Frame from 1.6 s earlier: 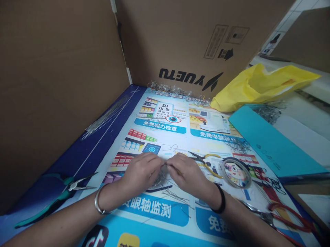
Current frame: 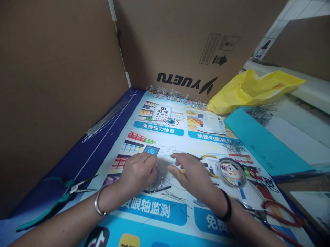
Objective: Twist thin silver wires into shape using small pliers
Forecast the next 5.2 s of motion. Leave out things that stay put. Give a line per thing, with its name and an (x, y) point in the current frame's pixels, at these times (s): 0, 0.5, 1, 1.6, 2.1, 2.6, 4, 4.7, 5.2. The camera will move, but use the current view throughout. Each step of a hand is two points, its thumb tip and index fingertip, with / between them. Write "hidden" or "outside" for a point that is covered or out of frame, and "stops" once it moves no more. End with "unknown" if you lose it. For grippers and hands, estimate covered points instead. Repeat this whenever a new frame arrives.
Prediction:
left hand: (155, 162)/(155, 167) (156, 160)/(155, 162) (156, 162)/(158, 163) (159, 163)/(160, 166) (161, 164)/(164, 166) (158, 164)/(156, 171) (160, 167)/(167, 162) (162, 166)/(169, 165) (157, 158)/(159, 161)
right hand: (170, 166)/(172, 159) (160, 184)/(165, 171) (170, 174)/(164, 170) (169, 172)/(165, 171) (169, 172)/(166, 174) (169, 173)/(167, 172) (169, 169)/(174, 171) (168, 169)/(168, 167) (192, 166)/(190, 154)

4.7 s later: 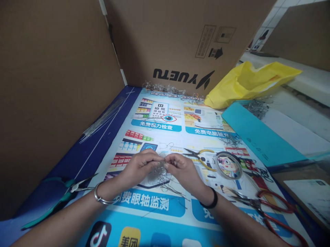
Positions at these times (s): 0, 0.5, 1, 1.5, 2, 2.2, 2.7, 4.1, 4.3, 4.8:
silver wire figure: (161, 169) (157, 165) stops
yellow-handled small pliers: (199, 156) (199, 156) (198, 155) (195, 152) (177, 149) (166, 149) (165, 149) (167, 151) (167, 151) (171, 151)
left hand: (159, 162)/(166, 161) (154, 155)/(157, 157) (151, 152)/(153, 155) (152, 153)/(154, 155) (153, 155)/(155, 156) (154, 156)/(156, 156) (154, 156)/(156, 158) (152, 155)/(155, 157) (151, 154)/(154, 156) (150, 154)/(154, 155)
right hand: (166, 165)/(165, 163) (189, 161)/(187, 149) (206, 164)/(200, 152) (204, 160)/(198, 153) (175, 158)/(175, 155) (163, 162)/(163, 153) (163, 162)/(162, 155) (166, 157)/(163, 158) (166, 157)/(164, 157) (171, 158)/(169, 152)

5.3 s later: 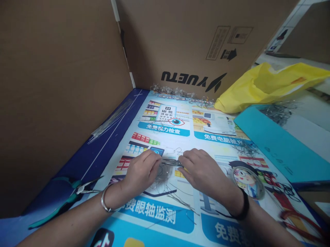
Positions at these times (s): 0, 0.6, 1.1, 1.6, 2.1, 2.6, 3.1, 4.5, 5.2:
silver wire figure: (162, 172) (163, 173) (162, 173) (162, 173) (162, 173) (162, 173) (161, 172) (162, 174) (157, 165)
yellow-handled small pliers: (178, 163) (179, 164) (178, 165) (178, 166) (178, 166) (180, 164) (179, 165) (180, 169) (200, 175)
left hand: (159, 161)/(162, 162) (159, 162)/(162, 162) (159, 162)/(162, 163) (158, 162)/(162, 163) (159, 162)/(162, 163) (158, 161)/(161, 162) (157, 160)/(161, 161) (159, 164)/(163, 165) (153, 151)/(154, 154)
right hand: (180, 169)/(180, 163) (181, 169)/(181, 164) (181, 169)/(180, 165) (180, 170)/(180, 167) (180, 171)/(179, 168) (181, 169)/(180, 164) (181, 169)/(181, 166) (182, 172)/(183, 171) (201, 180)/(202, 173)

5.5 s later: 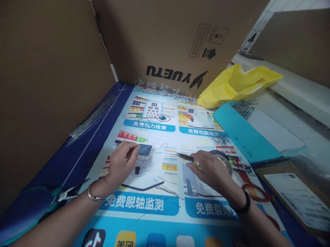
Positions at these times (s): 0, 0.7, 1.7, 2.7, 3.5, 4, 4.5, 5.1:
silver wire figure: (144, 160) (141, 155) (136, 149) (138, 156) (150, 168) (148, 162) stops
yellow-handled small pliers: (191, 159) (176, 150) (181, 150) (201, 140) (170, 151) (169, 153) (163, 154) (168, 154)
left hand: (138, 148)/(139, 150) (134, 145)/(135, 146) (129, 140)/(130, 140) (132, 143)/(132, 145) (148, 154)/(149, 158) (143, 149)/(144, 153) (146, 154)/(149, 153) (145, 152)/(147, 154)
right hand: (189, 163)/(192, 160) (174, 152)/(179, 153) (180, 152)/(184, 153) (198, 142)/(201, 141) (176, 153)/(175, 152) (166, 157)/(166, 154) (160, 159)/(161, 158) (165, 158)/(165, 154)

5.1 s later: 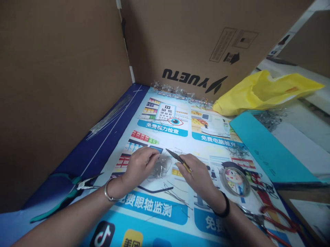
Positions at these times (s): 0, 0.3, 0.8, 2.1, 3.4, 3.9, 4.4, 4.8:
silver wire figure: (161, 167) (160, 169) (159, 170) (161, 171) (161, 173) stops
yellow-handled small pliers: (180, 160) (175, 163) (174, 164) (177, 162) (172, 168) stops
left hand: (158, 155)/(159, 157) (157, 155)/(158, 157) (157, 155)/(158, 160) (160, 158)/(161, 163) (160, 157)/(157, 162) stops
right hand: (177, 164)/(177, 160) (175, 167)/(175, 162) (175, 169)/(175, 162) (176, 165)/(176, 160) (173, 173)/(174, 168) stops

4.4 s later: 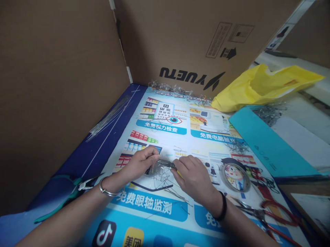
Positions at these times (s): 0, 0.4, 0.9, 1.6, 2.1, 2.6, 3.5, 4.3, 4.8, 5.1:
left hand: (159, 156)/(156, 161) (160, 157)/(157, 162) (160, 160)/(157, 165) (160, 162)/(156, 168) (161, 159)/(159, 165) (159, 157)/(159, 163) (162, 160)/(160, 166) (161, 162)/(159, 169) stops
right hand: (173, 170)/(174, 165) (173, 169)/(174, 165) (174, 171)/(175, 168) (174, 172)/(177, 172) (175, 170)/(178, 170) (176, 169)/(179, 168) (176, 171)/(178, 170) (174, 173)/(178, 172) stops

